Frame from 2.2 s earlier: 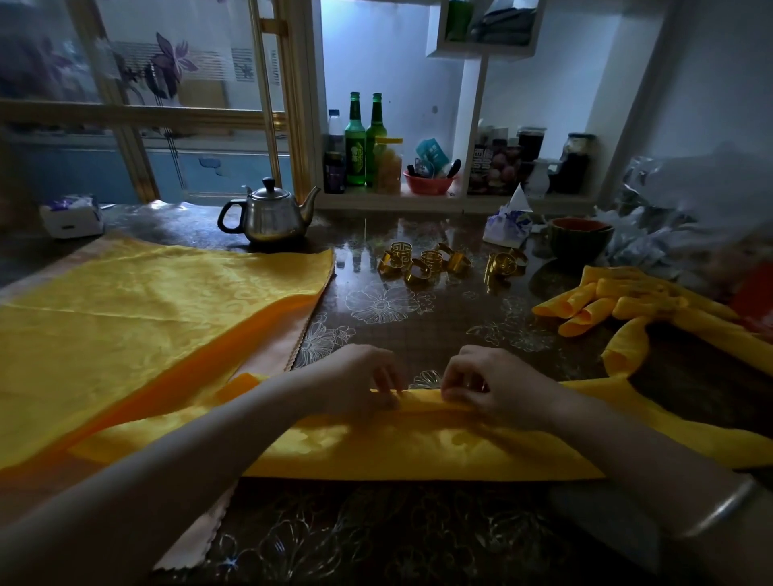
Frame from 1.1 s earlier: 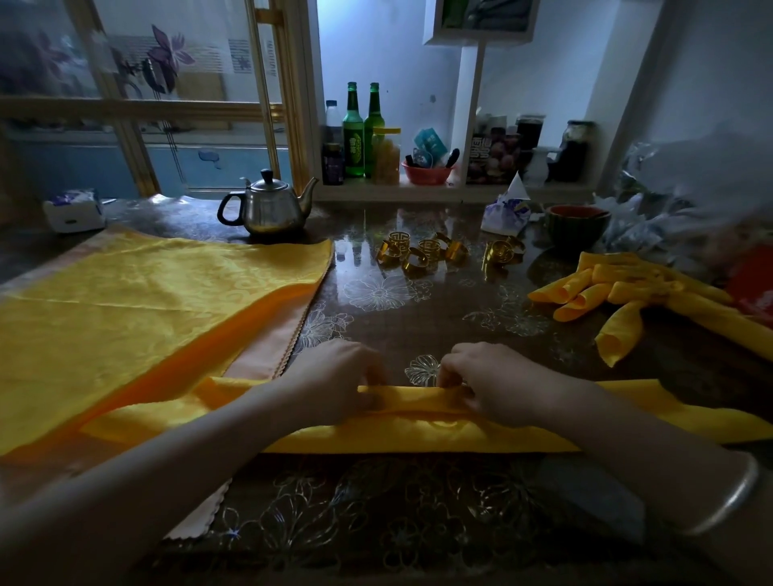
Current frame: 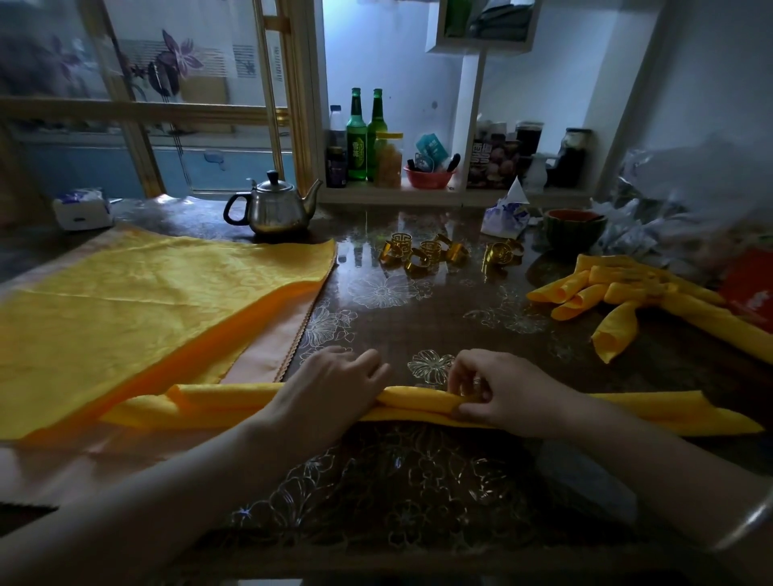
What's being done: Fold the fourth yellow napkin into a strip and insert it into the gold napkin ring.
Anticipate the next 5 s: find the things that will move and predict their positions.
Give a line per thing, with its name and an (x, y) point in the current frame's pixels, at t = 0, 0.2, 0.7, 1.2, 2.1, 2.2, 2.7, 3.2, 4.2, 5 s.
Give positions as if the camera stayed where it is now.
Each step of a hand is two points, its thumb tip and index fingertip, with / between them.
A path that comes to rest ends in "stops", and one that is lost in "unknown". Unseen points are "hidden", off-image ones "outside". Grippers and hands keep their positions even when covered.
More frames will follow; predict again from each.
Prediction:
yellow satin napkin: (417, 404) (414, 417) (409, 416) (410, 407) (405, 416) (406, 416) (423, 317) (424, 339) (412, 337) (419, 336)
gold napkin ring: (417, 261) (417, 261) (417, 261) (417, 261) (417, 261) (417, 261) (417, 261) (417, 261) (417, 261) (475, 270)
left hand: (365, 409)/(373, 394) (382, 415)/(378, 401) (379, 403)/(382, 387) (371, 403)/(373, 397) (328, 425)/(310, 401) (325, 429)/(306, 416) (406, 253)/(411, 265) (406, 309)/(406, 319) (402, 320)/(393, 322) (414, 319)/(409, 319)
right hand: (449, 408)/(443, 385) (450, 420)/(446, 397) (451, 406)/(445, 388) (448, 412)/(449, 406) (493, 437)/(491, 417) (490, 428)/(489, 416) (465, 259)/(463, 277) (440, 311)/(438, 324) (441, 267)/(435, 257) (469, 277)/(479, 247)

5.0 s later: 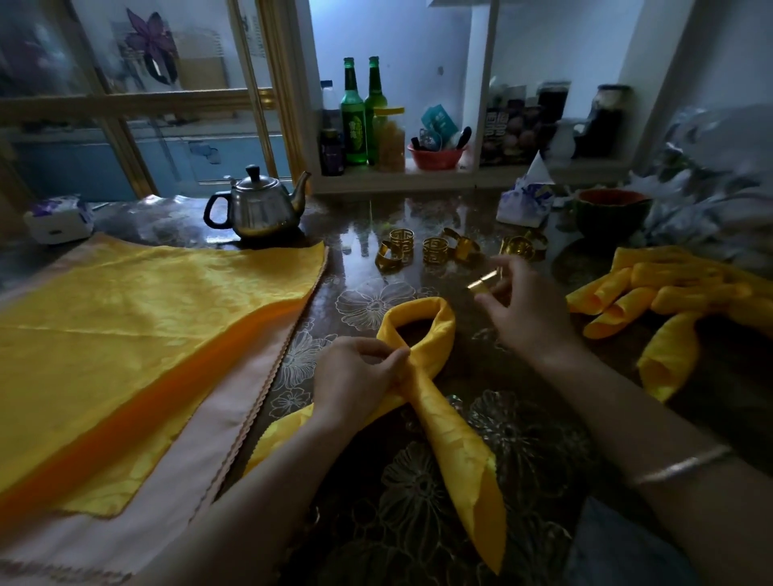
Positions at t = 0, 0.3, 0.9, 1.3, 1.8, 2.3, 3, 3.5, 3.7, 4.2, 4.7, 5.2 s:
yellow satin napkin: (417, 372) (422, 387) (425, 375) (425, 375) (426, 379) (426, 366) (425, 365) (434, 364) (430, 366) (440, 367) (441, 378) (416, 396)
gold napkin ring: (486, 283) (502, 381) (553, 429) (590, 450) (489, 430) (454, 406) (453, 371) (471, 367) (466, 367) (475, 365) (479, 367) (455, 385)
left hand: (410, 350)/(403, 351) (412, 385)/(410, 374) (471, 450)/(475, 415) (489, 443)/(509, 386) (488, 444)/(493, 387) (418, 388)/(429, 366) (434, 378)/(431, 350) (441, 378)/(446, 341) (439, 385)/(431, 293) (454, 372)/(454, 335) (437, 381)/(458, 361) (441, 388)/(453, 337)
right hand: (478, 293)/(490, 254) (499, 395)/(504, 349) (543, 448)/(547, 397) (576, 478)/(593, 417) (476, 453)/(500, 404) (439, 412)/(459, 374) (442, 394)/(454, 355) (455, 388)/(473, 352) (454, 388)/(470, 350) (452, 376)/(479, 342) (458, 389)/(475, 339) (443, 409)/(450, 351)

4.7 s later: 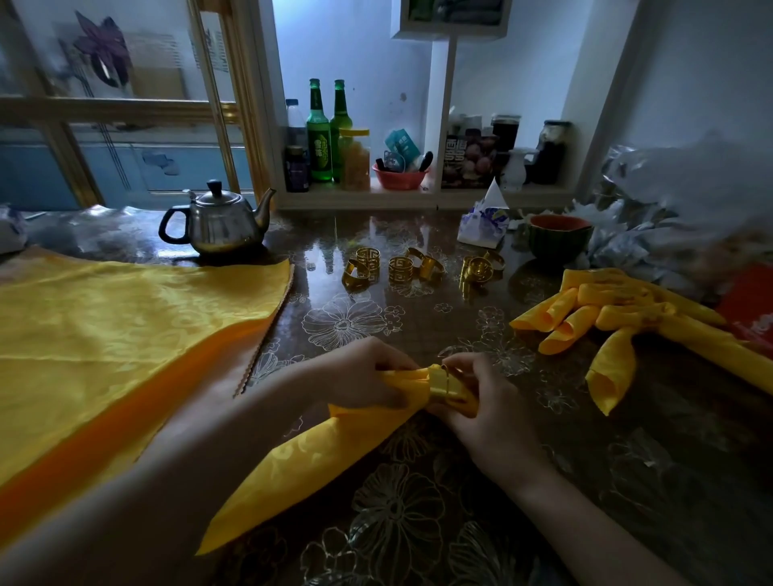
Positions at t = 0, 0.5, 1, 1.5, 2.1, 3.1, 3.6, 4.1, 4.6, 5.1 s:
yellow satin napkin: (408, 396) (385, 416) (389, 411) (387, 412) (406, 408) (400, 397) (402, 389) (403, 391) (396, 392) (420, 391)
gold napkin ring: (444, 385) (422, 403) (425, 404) (417, 402) (424, 395) (418, 393) (415, 389) (414, 389) (414, 387) (436, 390)
left hand: (405, 399)/(424, 379) (408, 407)/(419, 355) (385, 400)/(385, 383) (394, 398)/(397, 377) (442, 413)/(425, 373) (376, 405)/(348, 401) (388, 375)/(372, 350) (384, 385)/(380, 382) (379, 412)/(340, 408) (409, 401)/(388, 405)
right hand: (425, 407)/(441, 358) (411, 428)/(418, 370) (413, 429)/(418, 378) (416, 393)/(419, 348) (452, 409)/(464, 392) (432, 392)/(444, 390) (432, 394)/(439, 360) (428, 393)/(432, 381) (436, 395)/(434, 379) (456, 396)/(451, 376)

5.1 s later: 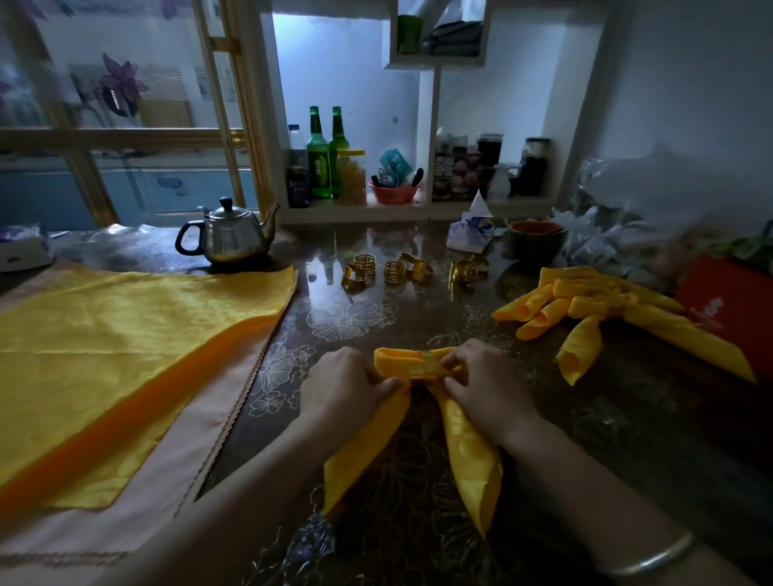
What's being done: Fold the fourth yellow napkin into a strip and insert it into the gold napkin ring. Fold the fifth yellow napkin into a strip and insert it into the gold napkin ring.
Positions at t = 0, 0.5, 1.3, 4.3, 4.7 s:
yellow satin napkin: (411, 367) (588, 352) (609, 324) stops
gold napkin ring: (424, 366) (605, 338) (629, 313) hidden hidden
yellow patterned napkin: (115, 360) (115, 360) (115, 360) (115, 381) (291, 428)
left hand: (401, 374)/(384, 380) (590, 343)/(568, 348) (615, 325)/(597, 332) (100, 367)/(87, 411) unknown
right hand: (442, 371)/(437, 355) (621, 351)/(616, 336) (636, 323)/(631, 310) (317, 342)/(308, 352) (466, 408)/(463, 418)

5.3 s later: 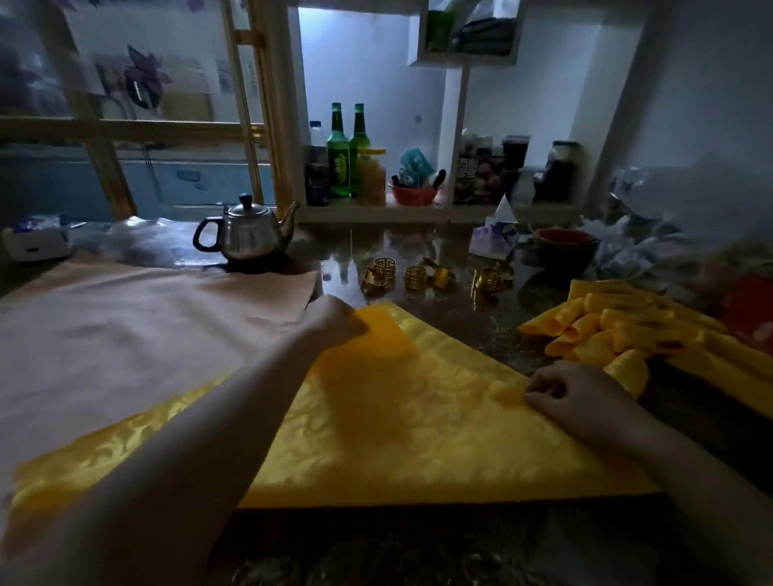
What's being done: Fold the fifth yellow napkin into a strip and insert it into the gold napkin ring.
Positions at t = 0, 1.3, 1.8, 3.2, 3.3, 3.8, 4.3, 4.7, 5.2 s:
yellow patterned napkin: (393, 423) (409, 415) (415, 411) (356, 393) (355, 394) (369, 401) (385, 406) (382, 395) (377, 391)
left hand: (369, 327)/(355, 328) (375, 316)/(372, 309) (384, 309)/(374, 309) (182, 425)/(182, 371) (186, 423)/(186, 370) (189, 405)/(196, 359) (358, 303)/(360, 298) (359, 318)/(352, 313) (366, 315)/(353, 313)
right hand: (522, 392)/(521, 394) (490, 364)/(495, 363) (494, 356)/(495, 358) (349, 418)/(365, 371) (360, 408)/(374, 365) (443, 387)/(456, 362) (421, 315)/(420, 312) (397, 324)/(406, 316) (400, 318)/(404, 318)

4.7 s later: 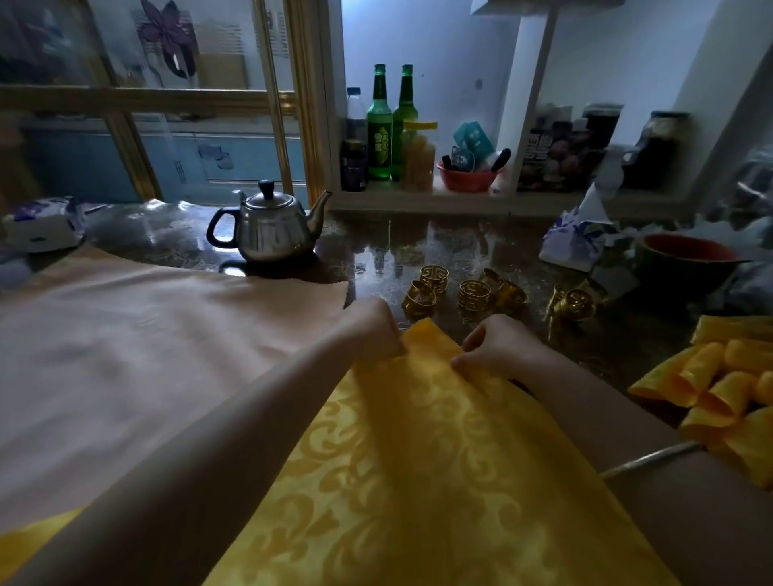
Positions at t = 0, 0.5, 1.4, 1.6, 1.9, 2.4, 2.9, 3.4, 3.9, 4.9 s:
yellow patterned napkin: (429, 471) (422, 465) (421, 472) (421, 471) (420, 469) (417, 494) (420, 493) (415, 502) (416, 511) (421, 517)
left hand: (400, 349)/(391, 340) (409, 346)/(392, 338) (402, 349)/(408, 349) (403, 354)/(409, 352) (420, 353)/(414, 333) (404, 361)/(419, 352) (411, 360)/(417, 354) (411, 372)/(414, 358) (404, 374)/(404, 377) (404, 387)/(410, 363)
right hand: (450, 364)/(462, 351) (454, 354)/(459, 353) (429, 349)/(434, 349) (427, 355)/(429, 343) (421, 354)/(418, 340) (426, 369)/(421, 362) (430, 364)/(425, 351) (428, 361)/(427, 355) (434, 381)/(433, 375) (427, 399)/(428, 382)

